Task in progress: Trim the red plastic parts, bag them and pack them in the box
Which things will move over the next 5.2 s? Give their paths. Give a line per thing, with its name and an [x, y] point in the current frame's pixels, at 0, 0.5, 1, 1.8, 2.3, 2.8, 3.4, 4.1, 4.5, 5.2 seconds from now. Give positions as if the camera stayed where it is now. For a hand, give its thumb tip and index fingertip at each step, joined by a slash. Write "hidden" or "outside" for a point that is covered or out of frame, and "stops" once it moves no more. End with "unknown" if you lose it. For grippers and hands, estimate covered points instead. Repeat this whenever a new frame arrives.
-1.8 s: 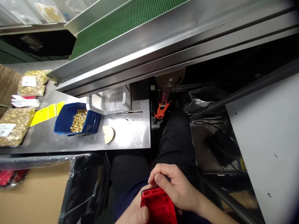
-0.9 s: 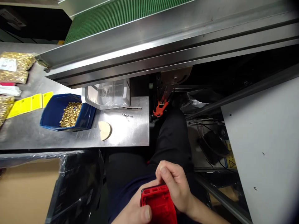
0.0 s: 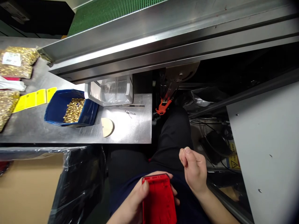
red and black plastic housing: [158, 200] [151, 138] [146, 153] [143, 177] [136, 190] [146, 193] [143, 198] [146, 196] [146, 198] [138, 189]
small metal clippers: [130, 114] [130, 114] [130, 114] [130, 114] [142, 128] [149, 175] [147, 176] [156, 165] [148, 177] [133, 123]
left hand: [147, 179]/[170, 176] [139, 120]/[157, 124] [131, 129]/[155, 133] [130, 169]/[143, 151] [123, 184]/[141, 164] [141, 197]/[153, 165] [141, 207]/[152, 167] [134, 192]/[154, 171] [141, 196]/[156, 172] [123, 176]/[144, 168]
right hand: [186, 149]/[186, 168] [169, 143]/[166, 140] [166, 155]/[164, 156] [132, 124]/[132, 120] [142, 133]/[142, 131] [151, 180]/[148, 174] [149, 180]/[144, 175] [158, 169]/[154, 163] [150, 181]/[142, 175] [132, 126]/[131, 121]

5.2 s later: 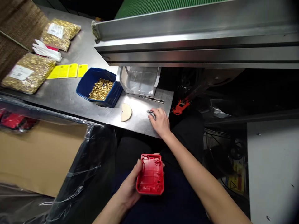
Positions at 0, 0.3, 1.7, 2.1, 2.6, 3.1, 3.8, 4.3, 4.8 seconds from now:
red and black plastic housing: [150, 175] [139, 158] [139, 173] [141, 168] [147, 166] [144, 168] stops
beige half-round pad: [126, 113] [126, 113] [122, 114] [154, 152] [154, 172] [154, 173] [153, 162] [152, 165] [152, 167]
left hand: [140, 159]/[157, 158] [128, 145]/[145, 147] [130, 157]/[142, 153] [134, 151]/[145, 150] [145, 148]/[154, 151] [143, 150]/[151, 154] [144, 150]/[152, 157] [144, 151]/[152, 159] [144, 150]/[150, 160]
right hand: [151, 116]/[151, 111] [156, 126]/[156, 118] [116, 113]/[124, 105] [151, 152]/[151, 150] [156, 171]/[158, 170] [156, 174]/[157, 173] [156, 171]/[157, 169] [156, 172]/[157, 171] [157, 173]/[158, 172]

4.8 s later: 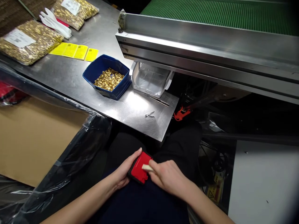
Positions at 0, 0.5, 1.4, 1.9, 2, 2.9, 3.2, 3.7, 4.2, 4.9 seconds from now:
red and black plastic housing: [141, 167] [143, 170] [131, 175] [145, 174] [150, 173] [155, 175] [154, 182] [156, 183] [146, 158] [148, 156]
beige half-round pad: [148, 168] [148, 177] [132, 111] stops
left hand: [143, 149]/[147, 161] [143, 149]/[148, 161] [143, 187]/[132, 154] [156, 191]/[150, 151] [159, 192]/[155, 150] [158, 194]/[158, 155] [157, 212]/[152, 156] [135, 177]/[152, 150] [138, 148]/[154, 155] [139, 145]/[149, 148]
right hand: [153, 175]/[153, 174] [152, 176]/[153, 175] [131, 110]/[136, 104] [159, 161]/[153, 158] [164, 162]/[158, 158] [174, 177]/[171, 159] [170, 183]/[167, 172] [180, 163]/[173, 164] [157, 161]/[151, 152] [160, 154]/[159, 144]

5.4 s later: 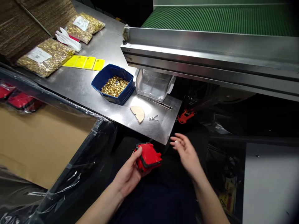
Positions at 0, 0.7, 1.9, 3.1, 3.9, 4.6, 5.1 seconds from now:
red and black plastic housing: [148, 157] [125, 167] [132, 182] [138, 160] [160, 133] [160, 130] [160, 130]
orange air blow gun: [185, 116] [185, 143] [175, 171] [184, 123] [187, 115] stops
small clear plastic bag: hidden hidden hidden hidden hidden [145, 84] [149, 95]
left hand: [142, 149]/[148, 148] [123, 162]/[127, 151] [131, 191]/[139, 157] [136, 149]/[138, 143] [159, 125]/[158, 122] [156, 119]/[156, 110] [147, 102]/[147, 104]
right hand: [178, 140]/[176, 134] [188, 140]/[179, 137] [181, 181]/[189, 175] [187, 122]/[183, 118] [166, 106]/[162, 105] [147, 81]/[145, 82] [151, 96]/[151, 101]

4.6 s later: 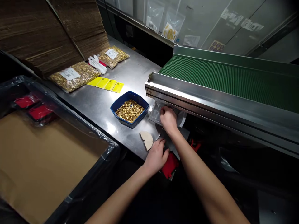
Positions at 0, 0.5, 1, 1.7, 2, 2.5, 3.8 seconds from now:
red and black plastic housing: [169, 164] [169, 164] [169, 164] [169, 164] [169, 164] [172, 160] [169, 190]
small clear plastic bag: [160, 112] [168, 130] [199, 179] [162, 198] [144, 189] [145, 181] [170, 183]
left hand: [168, 150]/[169, 140] [167, 138]/[166, 138] [189, 178]/[182, 176] [151, 203]/[149, 209] [141, 183]/[130, 190] [139, 174]/[131, 185] [170, 210]/[176, 215]
right hand: [163, 110]/[160, 110] [171, 132]/[169, 135] [197, 178]/[208, 192] [166, 181]/[172, 191] [166, 191]/[161, 190] [171, 167]/[165, 165] [174, 208]/[173, 213]

